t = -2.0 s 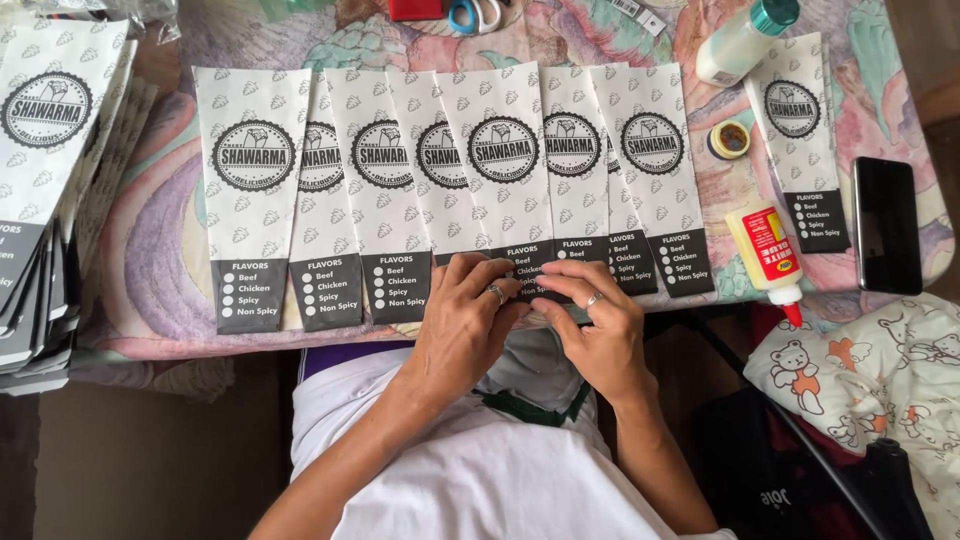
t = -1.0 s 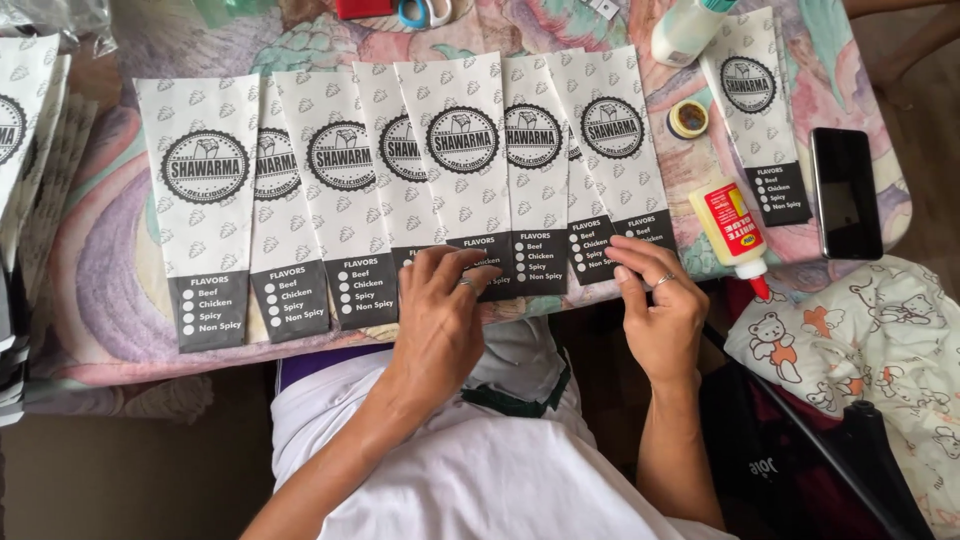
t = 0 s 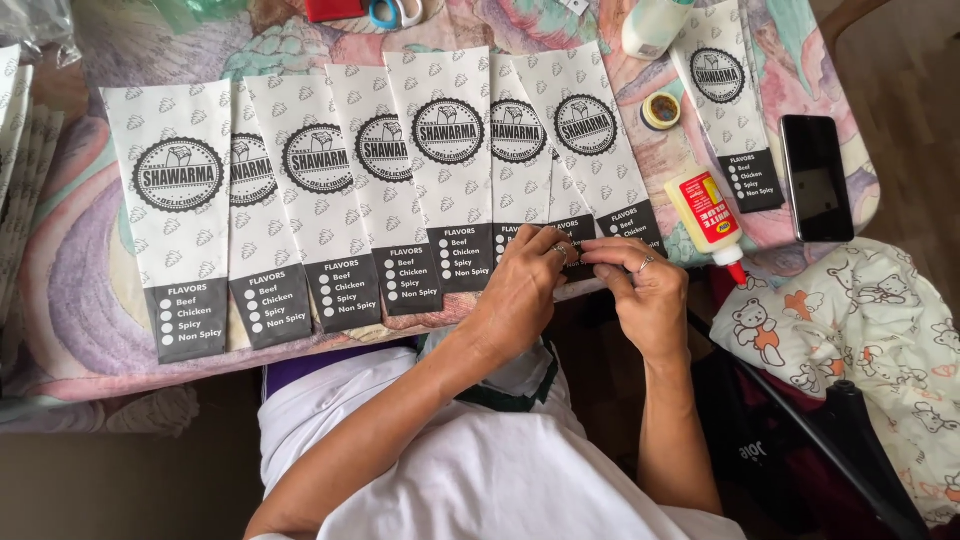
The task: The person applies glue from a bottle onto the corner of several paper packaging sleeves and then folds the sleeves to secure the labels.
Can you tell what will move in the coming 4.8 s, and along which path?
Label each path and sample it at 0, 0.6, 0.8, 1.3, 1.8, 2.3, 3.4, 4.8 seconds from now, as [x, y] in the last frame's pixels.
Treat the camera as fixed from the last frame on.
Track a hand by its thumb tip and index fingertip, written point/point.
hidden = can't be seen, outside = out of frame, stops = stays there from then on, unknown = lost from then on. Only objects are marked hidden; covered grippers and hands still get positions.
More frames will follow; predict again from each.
bunch of shawarma paper sleeves: [390, 192] [390, 192] [390, 192] [390, 192] [390, 192] [380, 198] [404, 169] [390, 200]
shawarma paper sleeve: [594, 158] [584, 165] [587, 167] [587, 166] [558, 184] [551, 176] hidden hidden
left hand: [563, 277]/[572, 264] [589, 262]/[602, 253] [616, 274]/[614, 258] [602, 275]/[613, 258] [543, 301]/[551, 279] [207, 248]/[127, 213] [377, 192]/[320, 161] [370, 218]/[317, 186]
right hand: [592, 262]/[583, 259] [640, 258]/[632, 241] [618, 264]/[630, 245] [631, 260]/[631, 243] [636, 270]/[637, 254] [559, 225]/[580, 174] [439, 209]/[460, 152] [389, 216]/[415, 172]

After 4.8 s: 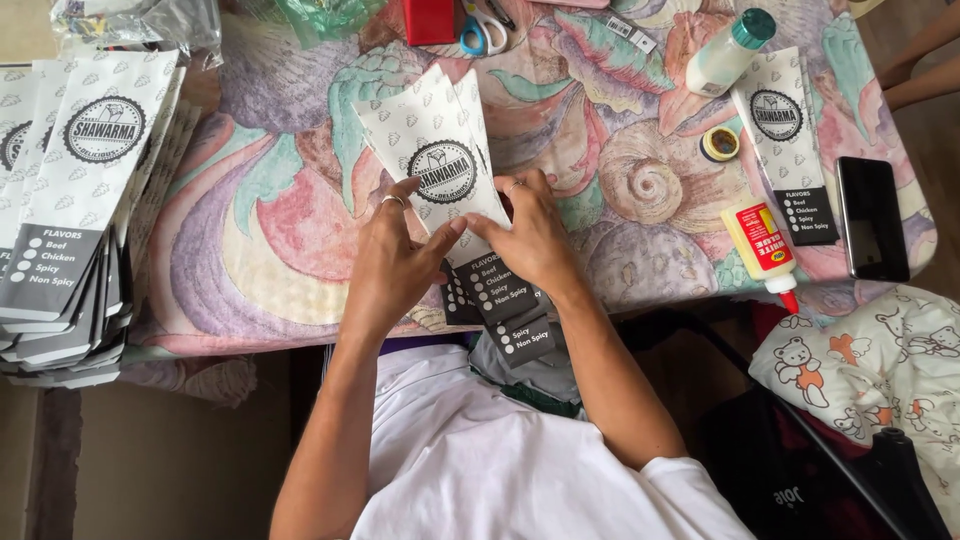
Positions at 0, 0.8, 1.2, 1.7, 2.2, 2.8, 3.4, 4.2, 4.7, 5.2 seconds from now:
bunch of shawarma paper sleeves: [465, 210] [392, 175] [400, 204] [430, 216] [433, 218] [464, 254] [462, 232] [467, 252] stops
left hand: [461, 222]/[411, 190] [427, 222]/[409, 176] [410, 220]/[385, 171] [416, 224]/[384, 172] [439, 232]/[410, 174] [376, 239]/[345, 191] [392, 241]/[344, 172] [413, 252]/[365, 181] stops
right hand: [465, 223]/[491, 186] [495, 225]/[482, 216] [543, 254]/[547, 251] [588, 280]/[596, 275] [533, 284]/[610, 214] [566, 267]/[604, 218] [564, 247]/[593, 213] [611, 249]/[615, 222] [614, 237]/[610, 228] [614, 252]/[613, 246]

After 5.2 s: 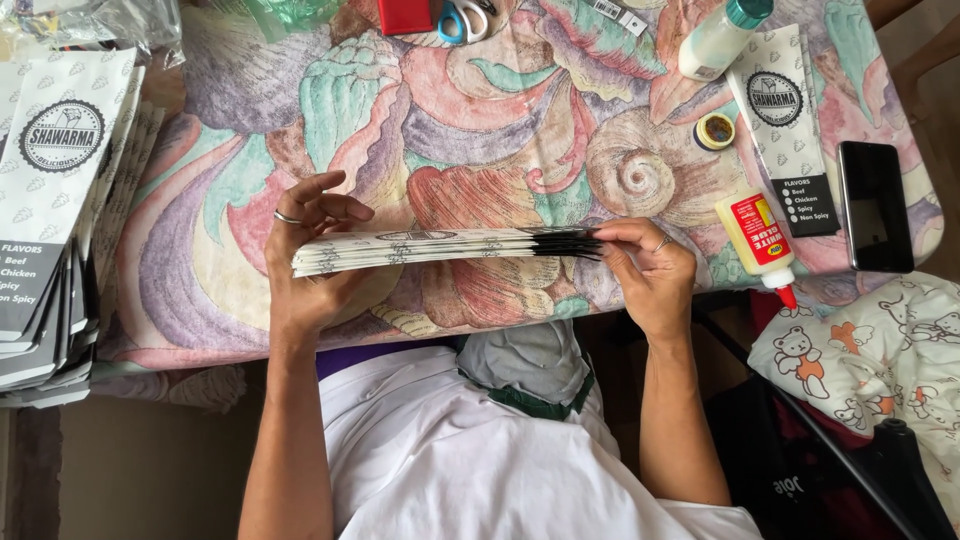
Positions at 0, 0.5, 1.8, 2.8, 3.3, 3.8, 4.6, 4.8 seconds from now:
bunch of shawarma paper sleeves: [447, 247] [446, 246] [453, 248] [401, 474] [391, 509] outside [442, 458] [460, 455]
left hand: [386, 256]/[337, 178] [387, 254]/[339, 177] [385, 270]/[354, 211] [581, 477]/[566, 483] [577, 532]/[551, 491] [488, 500]/[466, 516] [532, 460]/[524, 447] [536, 439]/[527, 445]
right hand: [600, 242]/[598, 236] [598, 235]/[600, 221] [566, 259]/[593, 189] [573, 475]/[627, 440] [557, 518]/[559, 504] [588, 466]/[587, 435] [559, 459]/[563, 443] [537, 477]/[549, 409]

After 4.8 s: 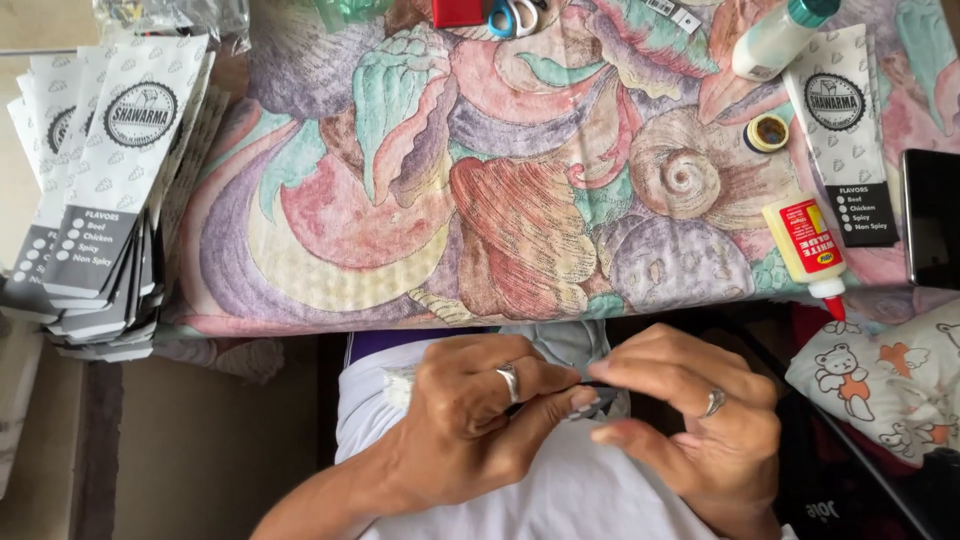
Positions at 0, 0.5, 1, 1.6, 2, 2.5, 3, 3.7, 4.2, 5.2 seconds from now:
bunch of shawarma paper sleeves: [510, 396] [551, 392] [556, 357] [538, 258] [575, 262] outside [854, 140] stops
shawarma paper sleeve: [123, 158] [123, 158] [123, 158] [123, 158] [123, 158] [123, 158] [131, 143] [354, 169] [485, 154] [523, 172]
shawarma paper sleeve: hidden hidden hidden hidden hidden hidden hidden hidden [431, 154] [451, 180]
bunch of shawarma paper sleeves: hidden hidden hidden hidden hidden hidden [128, 186] [237, 187] [277, 193] [277, 193]
left hand: [580, 395]/[571, 397] [553, 374]/[494, 419] [548, 394]/[524, 287] [454, 263]/[426, 208] [430, 237]/[406, 184] outside [81, 206]/[40, 167] [366, 226]/[333, 183] [464, 227]/[457, 203] [512, 248]/[497, 209]
right hand: [577, 433]/[593, 371] [618, 396]/[627, 389] [621, 355]/[659, 304] [650, 266]/[649, 259] [659, 267]/[661, 259] outside [905, 205]/[936, 187] [636, 219]/[637, 201] [489, 290]/[487, 259] [528, 321]/[530, 274]

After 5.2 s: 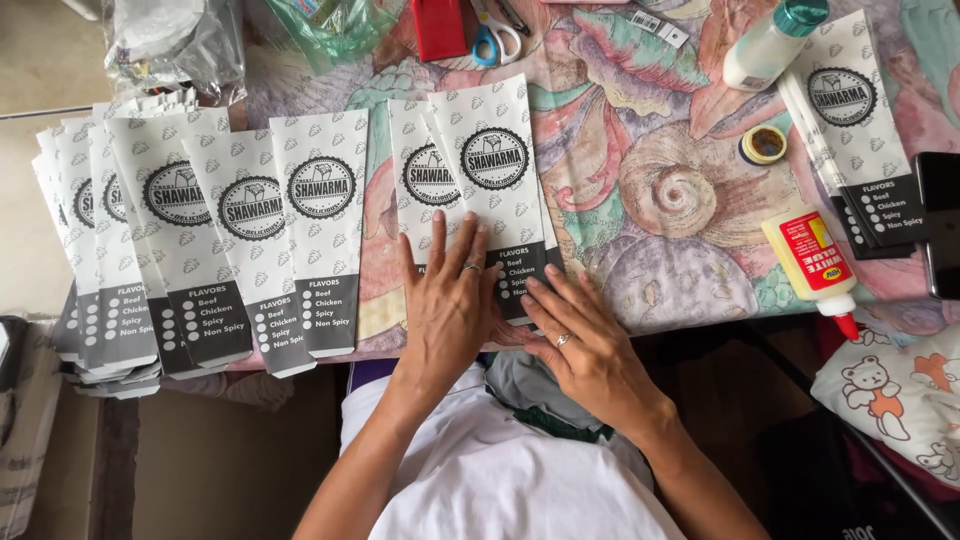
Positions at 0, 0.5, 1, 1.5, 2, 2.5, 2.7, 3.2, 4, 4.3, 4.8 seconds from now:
shawarma paper sleeve: hidden hidden [586, 201] [567, 203] [566, 202] [569, 201] [567, 199] [671, 189] stops
shawarma paper sleeve: [498, 195] [511, 194] [460, 198] [455, 197] [455, 197] [455, 197] [455, 197] [452, 194] [564, 191] [562, 198] [559, 202]
shawarma paper sleeve: [429, 207] [429, 207] [404, 214] stops
left hand: [501, 268]/[485, 228] [532, 292]/[517, 238] [502, 301]/[514, 256] [584, 329]/[581, 316] [586, 313]/[580, 307] [592, 320]/[584, 303] [573, 319]/[583, 303] [487, 305]/[511, 266] [574, 335]/[568, 309] [568, 331]/[565, 321] [568, 314]/[564, 310]
right hand: [521, 344]/[519, 296] [537, 348]/[535, 288] [558, 340]/[587, 275] [591, 323]/[597, 315] [594, 311]/[603, 313] [600, 309]/[607, 306] [609, 308]/[606, 300] [651, 300]/[644, 279] [575, 322]/[579, 305] [579, 324]/[584, 318] [577, 312]/[588, 316]

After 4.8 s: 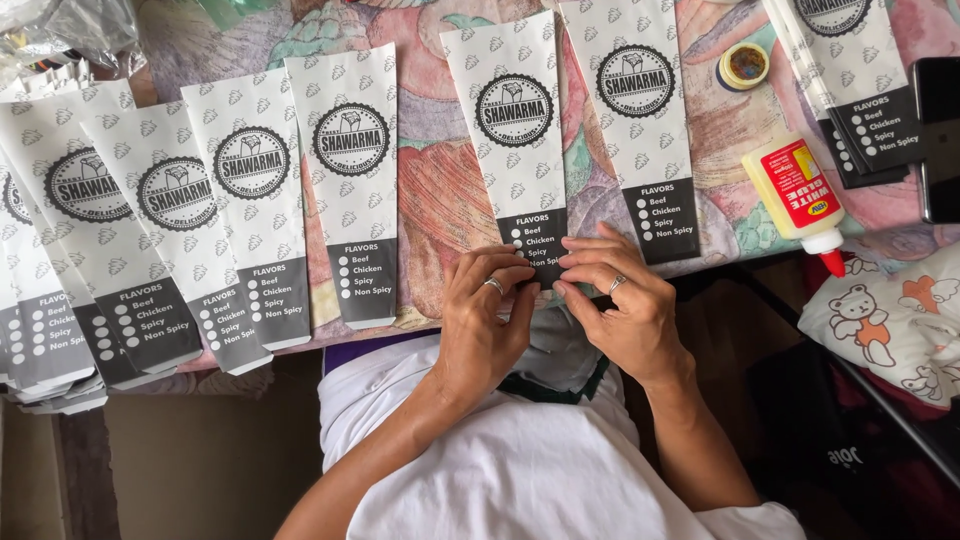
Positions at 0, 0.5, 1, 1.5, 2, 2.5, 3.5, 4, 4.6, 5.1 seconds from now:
shawarma paper sleeve: [641, 126] [641, 126] [662, 127] [680, 119] [677, 116] [676, 118] [669, 129] stops
shawarma paper sleeve: [518, 153] [523, 148] [580, 136] [602, 128] [600, 126] [596, 129] [592, 141] stops
shawarma paper sleeve: [354, 185] [354, 185] [354, 185] [354, 185] [354, 185] [354, 185] [378, 177] [482, 160] stops
left hand: [542, 277]/[536, 273] [527, 285]/[535, 271] [582, 279]/[596, 233] [609, 272]/[622, 227] [602, 270]/[622, 225] [591, 269]/[614, 221] [407, 273]/[405, 226] [495, 299]/[494, 290] [496, 295]/[490, 294] [490, 291]/[494, 282]
right hand: [550, 274]/[562, 278] [569, 269]/[563, 271] [672, 244]/[675, 217] [680, 237]/[689, 209] [673, 235]/[684, 208] [675, 236]/[685, 210] [667, 250]/[670, 232] [502, 295]/[508, 287] [507, 292]/[514, 295] [517, 283]/[519, 284]

